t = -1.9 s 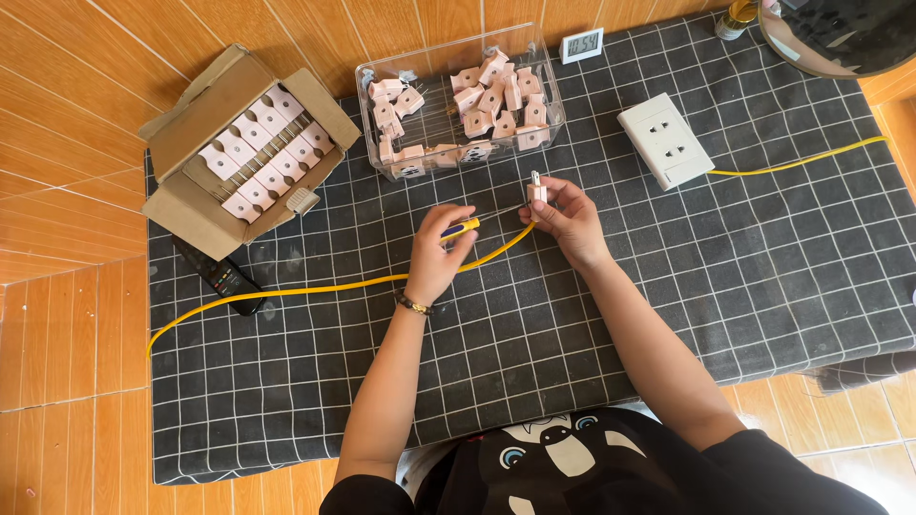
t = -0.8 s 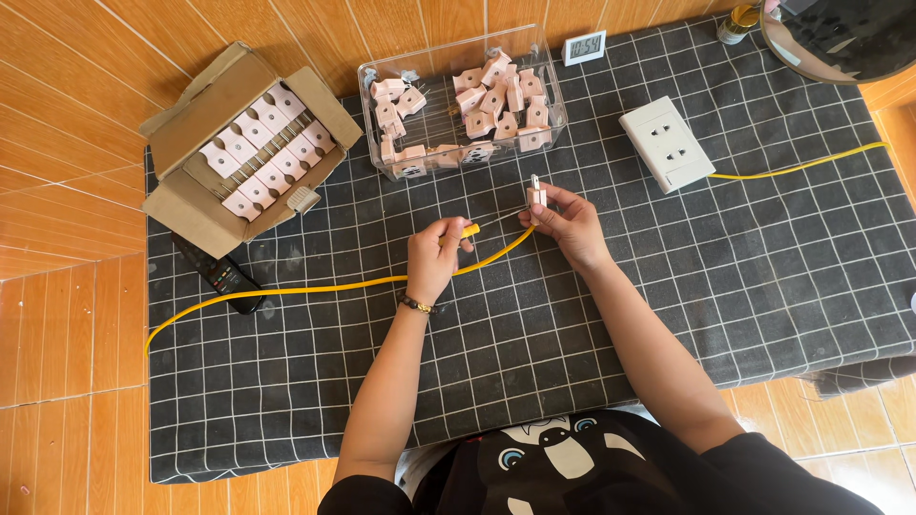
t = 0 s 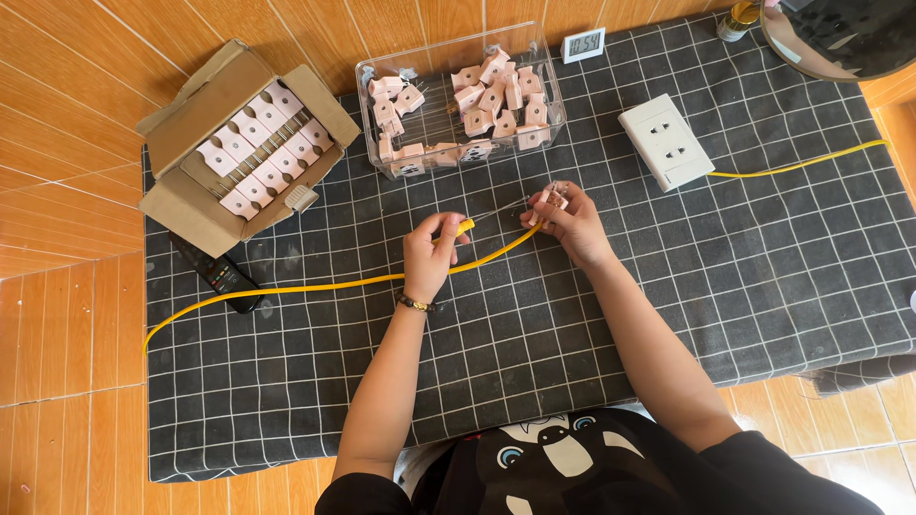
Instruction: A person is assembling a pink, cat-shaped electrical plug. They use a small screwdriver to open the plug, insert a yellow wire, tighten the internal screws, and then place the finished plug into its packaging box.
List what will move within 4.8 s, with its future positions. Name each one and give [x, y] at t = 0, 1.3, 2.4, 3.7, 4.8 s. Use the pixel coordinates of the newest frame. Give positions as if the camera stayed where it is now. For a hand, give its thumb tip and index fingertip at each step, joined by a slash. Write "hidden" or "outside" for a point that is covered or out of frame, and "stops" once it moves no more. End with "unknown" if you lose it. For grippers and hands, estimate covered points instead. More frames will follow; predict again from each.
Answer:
yellow and blue screwdriver: [467, 225] [486, 249] [479, 245] [481, 246] [477, 233]
pink plug base half: [557, 200] [594, 178] [615, 190] stops
pink plug cover half: [545, 199] [577, 177] stops
metal plug prong: hidden [546, 169] [529, 161] [533, 164] [546, 190]
metal plug prong: hidden [535, 169] [521, 161] [524, 163] [536, 192]
left hand: [454, 217]/[464, 219] [495, 251]/[492, 241] [490, 244]/[485, 234] [492, 246]/[487, 237] [481, 232]/[483, 222]
right hand: [535, 204]/[538, 189] [584, 181]/[592, 159] [533, 219]/[531, 212] [552, 197]/[542, 190] [553, 199]/[546, 195]

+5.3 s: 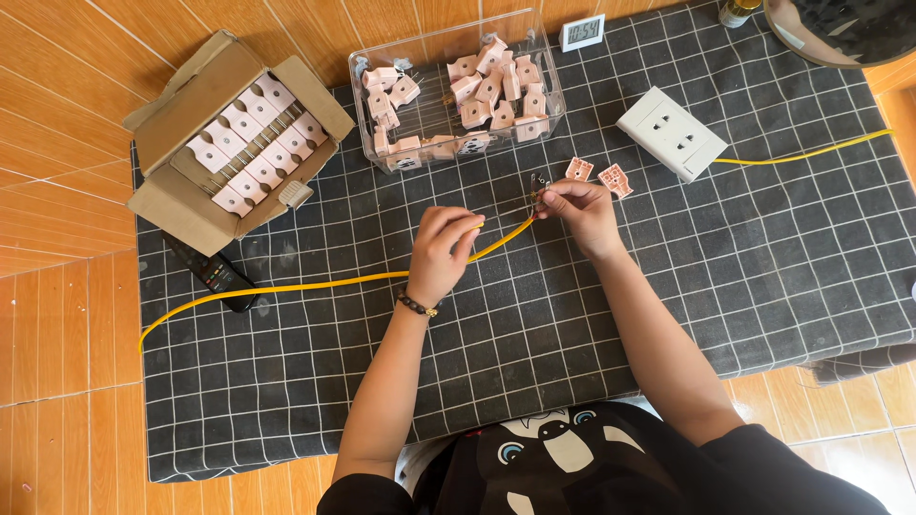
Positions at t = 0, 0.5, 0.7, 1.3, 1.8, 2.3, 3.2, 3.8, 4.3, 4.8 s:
yellow and blue screwdriver: [477, 225] [474, 223] [474, 223] [486, 242] [482, 239] [491, 249] [471, 221] stops
metal plug prong: [535, 185] [537, 184] [537, 183] [539, 186] [517, 174] [540, 192] stops
left hand: [476, 225]/[483, 217] [467, 220]/[474, 215] [478, 226]/[477, 208] [490, 253]/[483, 238] [487, 242]/[484, 234] [495, 251]/[493, 245] [473, 224]/[475, 210] [471, 224]/[479, 213] [474, 225]/[481, 214] [479, 226]/[479, 218]

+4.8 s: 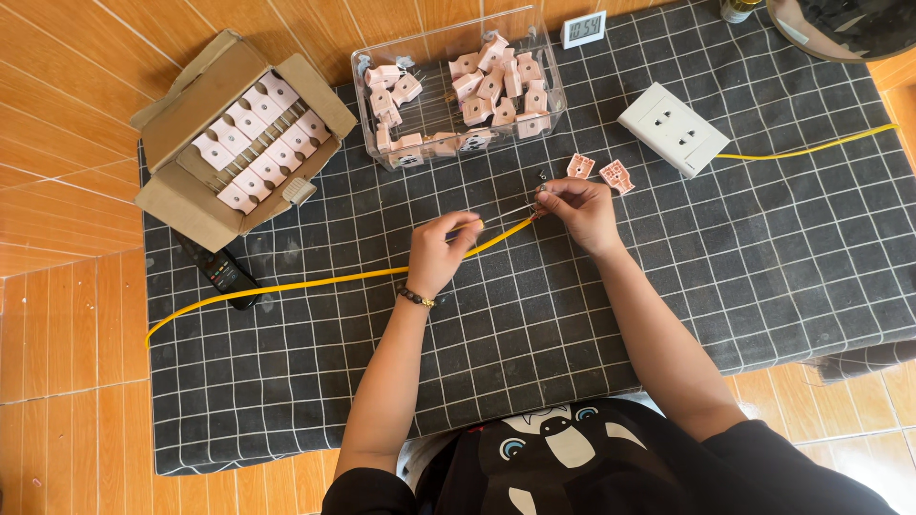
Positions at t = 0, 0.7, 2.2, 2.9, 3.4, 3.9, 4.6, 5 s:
yellow and blue screwdriver: [474, 225] [491, 243] [486, 235] [450, 212] [498, 249] [486, 236] [465, 221] [468, 223]
yellow cable with stripped end: [343, 278] [341, 279] [341, 279] [332, 266] [325, 262] stops
metal plug prong: [540, 193] [541, 196] [541, 207] [540, 207] [515, 240] [508, 230] [480, 211] [485, 214]
left hand: [481, 223]/[481, 215] [498, 252]/[490, 238] [491, 239]/[486, 230] [464, 212]/[458, 214] [502, 240]/[510, 233] [494, 233]/[497, 228] [472, 217]/[470, 215] [477, 219]/[475, 217]
right hand: [538, 193]/[539, 189] [541, 192]/[536, 189] [546, 193]/[542, 195] [554, 180]/[552, 178] [509, 239]/[505, 227] [522, 214]/[516, 206] [583, 188]/[618, 154] [605, 182]/[624, 161]

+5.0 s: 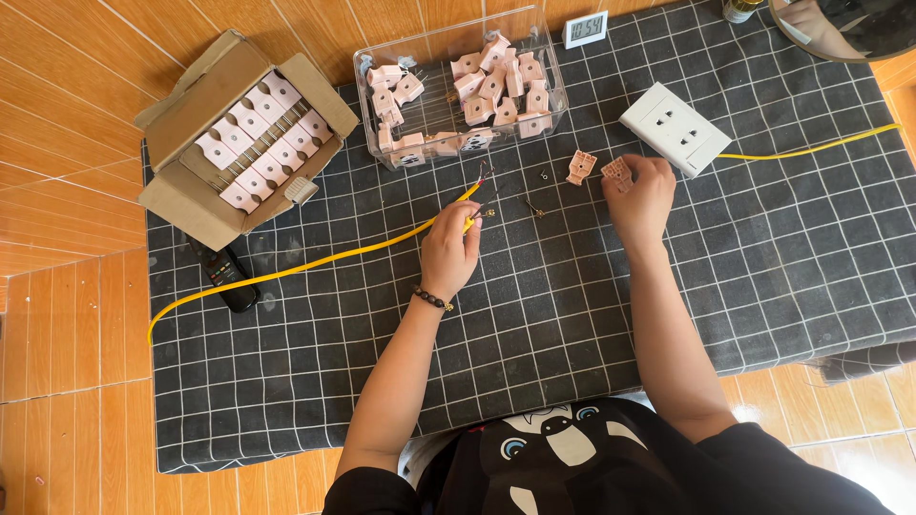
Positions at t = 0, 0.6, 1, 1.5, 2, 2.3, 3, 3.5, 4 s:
yellow and blue screwdriver: [469, 222] [480, 235] [485, 237] [487, 238] [486, 238] [487, 240] [470, 218] [480, 210] [482, 216]
pink plug base half: [617, 173] [523, 223] [521, 234] [522, 235] [522, 235] [523, 240] [541, 199] [563, 177] [551, 183]
metal plug prong: [487, 213] [506, 223] [509, 229] [510, 228] [510, 228] [510, 231] [540, 189] [560, 160] [546, 170]
left hand: [479, 218]/[477, 216] [493, 227]/[492, 226] [497, 232]/[498, 230] [497, 234]/[499, 230] [498, 235]/[500, 231] [497, 236]/[501, 232] [479, 220]/[473, 192] [476, 219]/[476, 209] [471, 217]/[476, 213]
right hand: [606, 182]/[626, 160] [514, 236]/[511, 234] [508, 242]/[507, 247] [510, 238]/[508, 241] [510, 238]/[508, 240] [510, 243]/[509, 247] [538, 200]/[530, 198] [559, 175]/[557, 171] [543, 186]/[545, 179]

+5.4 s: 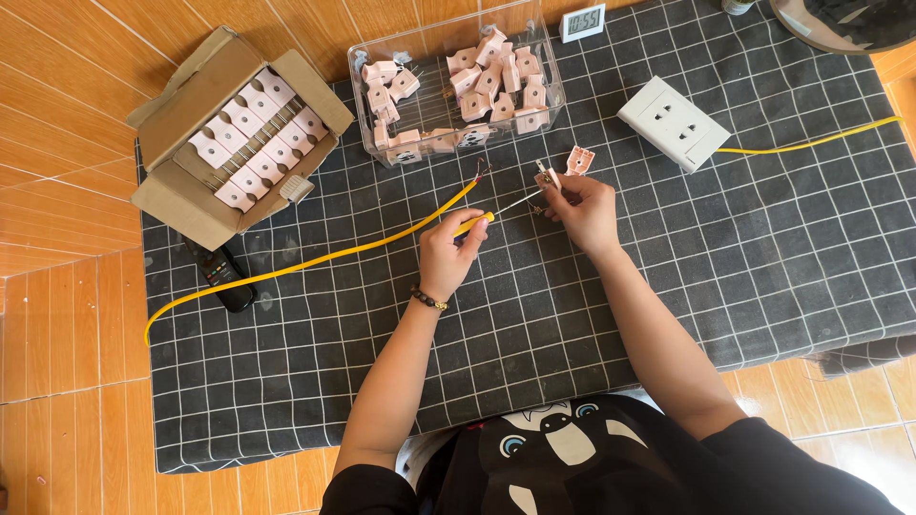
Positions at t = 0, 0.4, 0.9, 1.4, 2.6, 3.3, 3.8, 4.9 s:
left hand: [483, 219]/[482, 214] [473, 216]/[480, 218] [482, 219]/[480, 212] [488, 221]/[487, 212] [482, 221]/[482, 214] [485, 217]/[486, 209] [484, 217]/[487, 208] [470, 216]/[469, 197]

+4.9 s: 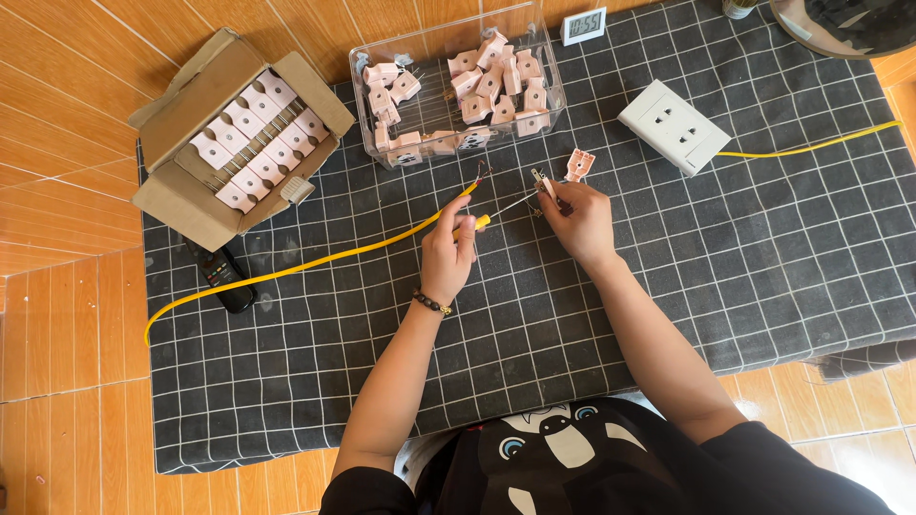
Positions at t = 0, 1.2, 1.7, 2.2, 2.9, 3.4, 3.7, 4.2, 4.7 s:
pink plug base half: [547, 189] [541, 191] [538, 194] [527, 201] [528, 200] [519, 218] [517, 228] [515, 235] [514, 237]
metal plug prong: [535, 210] hidden [514, 216] [510, 226] stops
metal plug prong: [537, 176] [542, 178] [541, 180] [527, 187] [528, 185] [509, 202] hidden hidden hidden
left hand: [469, 219]/[469, 200] [471, 218]/[473, 209] [489, 225]/[489, 217] stops
right hand: [541, 194]/[545, 189] [542, 189]/[533, 193] [537, 191]/[524, 198] [526, 199]/[511, 207] [526, 200]/[515, 207] [516, 206]/[508, 223] [507, 222]/[506, 237] [504, 233]/[504, 245] [505, 239]/[504, 248]

